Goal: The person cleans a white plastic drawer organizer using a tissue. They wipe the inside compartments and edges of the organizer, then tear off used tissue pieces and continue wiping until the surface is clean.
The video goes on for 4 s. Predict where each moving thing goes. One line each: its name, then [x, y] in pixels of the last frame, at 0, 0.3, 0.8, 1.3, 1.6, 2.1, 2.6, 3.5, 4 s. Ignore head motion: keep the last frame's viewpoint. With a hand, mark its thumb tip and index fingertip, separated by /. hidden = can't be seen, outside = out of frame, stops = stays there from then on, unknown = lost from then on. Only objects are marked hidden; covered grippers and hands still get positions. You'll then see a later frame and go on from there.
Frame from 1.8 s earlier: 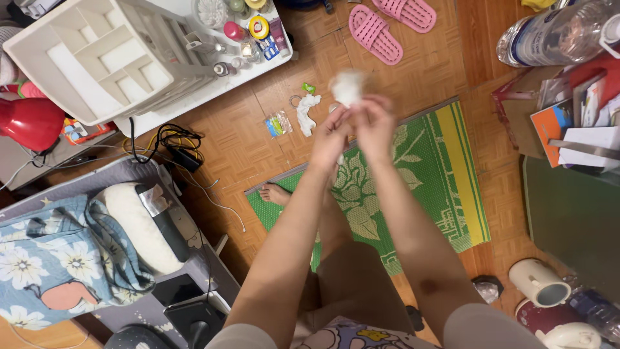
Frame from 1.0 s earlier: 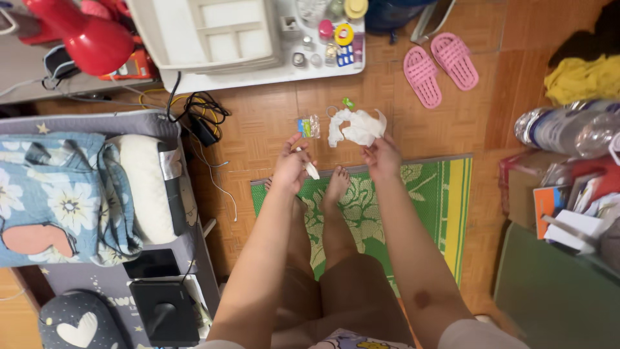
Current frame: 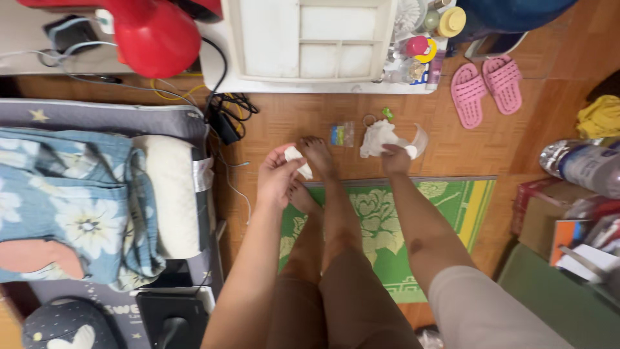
small white tissue wad: [298, 162] [330, 146] outside outside outside [243, 8] [253, 37] [268, 65] [268, 65]
left hand: [302, 162]/[294, 147] [335, 145]/[327, 129] [260, 92]/[231, 62] [233, 84]/[218, 46] [233, 84]/[221, 50] [235, 85]/[224, 50] [239, 84]/[227, 49] [317, 127]/[317, 118] [267, 131]/[250, 107]
right hand: [383, 150]/[385, 143] [365, 153]/[364, 140] [282, 17]/outside outside outside [251, 18]/[238, 5] [257, 41]/[254, 42] [326, 171]/[316, 161] [332, 116]/[319, 105]

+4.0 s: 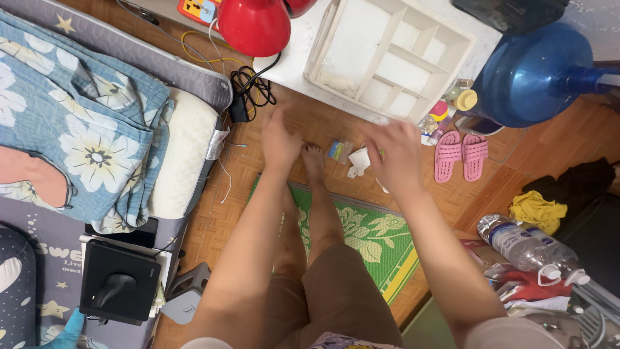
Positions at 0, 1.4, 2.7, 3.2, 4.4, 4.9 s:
small white tissue wad: [338, 82] [342, 86] [316, 12] [293, 71] outside outside
left hand: [296, 132]/[290, 106] [303, 88]/[291, 71] [309, 83]/[289, 63] [307, 84]/[285, 62] [321, 41]/[305, 3] [330, 6]/outside
right hand: [369, 144]/[364, 132] [350, 88]/[344, 91] [332, 24]/[314, 15] [315, 87]/[295, 67] outside outside

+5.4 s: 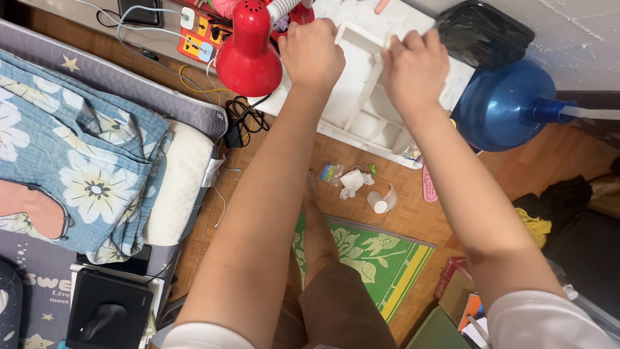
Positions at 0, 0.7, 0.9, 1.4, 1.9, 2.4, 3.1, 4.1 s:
small white tissue wad: [388, 42] [415, 43] [377, 44] [378, 45] [380, 45] [432, 80] [465, 74] [378, 43]
left hand: [329, 50]/[329, 37] [323, 55]/[332, 23] [323, 51]/[336, 22] [320, 58]/[336, 23] [320, 56]/[336, 23] [319, 55]/[336, 23] [318, 56]/[336, 22] [321, 51]/[337, 23]
right hand: [387, 56]/[392, 45] [415, 49]/[414, 34] [383, 56]/[376, 41] [436, 80]/[426, 60] [401, 62]/[390, 47] [451, 88]/[439, 79] [476, 80]/[474, 59] [378, 51]/[379, 35]

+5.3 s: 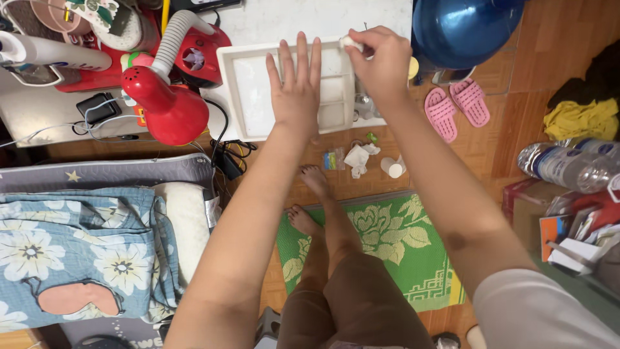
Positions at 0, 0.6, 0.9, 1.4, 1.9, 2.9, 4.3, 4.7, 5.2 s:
small white tissue wad: [351, 44] [350, 112] [352, 125] [361, 125] [322, 125] [295, 81] [266, 126] [270, 118] [261, 127]
left hand: [308, 128]/[313, 42] [296, 112]/[318, 45] [296, 112]/[321, 44] [269, 140]/[237, 105] [249, 144]/[244, 115] [251, 148]/[241, 123] [245, 137]/[236, 122] stops
right hand: [348, 49]/[351, 33] [354, 117]/[356, 107] [355, 132]/[358, 122] [359, 130]/[367, 120] [322, 130]/[327, 122] [295, 90]/[297, 74] [282, 126]/[271, 130] [279, 116]/[271, 119] [274, 126]/[268, 126]

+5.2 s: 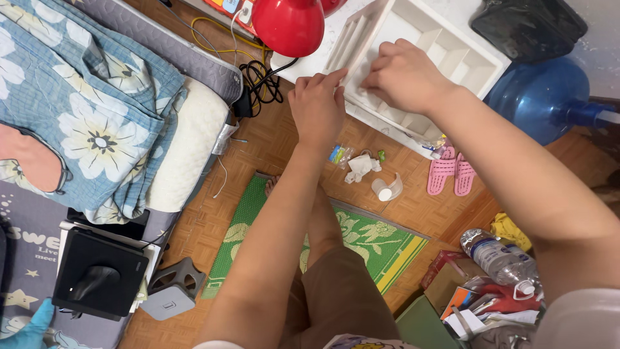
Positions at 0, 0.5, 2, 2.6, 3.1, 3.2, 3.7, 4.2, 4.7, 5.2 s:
small white tissue wad: [362, 90] [371, 98] [371, 57] [402, 23] [354, 73] [382, 52] [408, 36] [389, 18] [375, 41] [377, 72]
right hand: [377, 99]/[369, 94] [381, 105]/[377, 106] [380, 59]/[377, 52] [406, 33]/[401, 26] [367, 77]/[364, 69] [384, 62]/[387, 51] [418, 39]/[418, 29] [393, 28]/[396, 17] [374, 46]/[375, 36] [385, 80]/[386, 68]

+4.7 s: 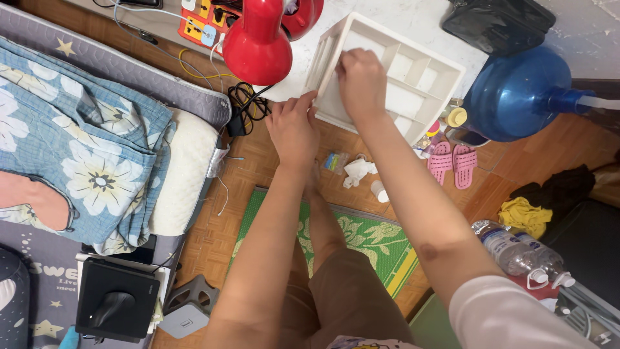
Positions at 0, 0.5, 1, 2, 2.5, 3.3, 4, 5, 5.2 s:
small white tissue wad: [340, 64] [343, 96] [400, 62] [404, 64] [406, 80] [419, 84] hidden [415, 99] [414, 100]
left hand: [311, 110]/[312, 92] [313, 111]/[316, 94] [315, 110]/[318, 93] [316, 109]/[319, 93] [316, 109]/[320, 92] [368, 148]/[381, 102] [366, 142]/[379, 103] [370, 132]/[384, 98] [368, 131]/[384, 98]
right hand: [340, 69]/[339, 60] [352, 101]/[350, 91] [403, 63]/[400, 58] [418, 72]/[405, 68] [417, 78]/[411, 73] [429, 95]/[426, 95] [436, 99]/[422, 101] [426, 115]/[416, 105] [425, 112]/[415, 108]

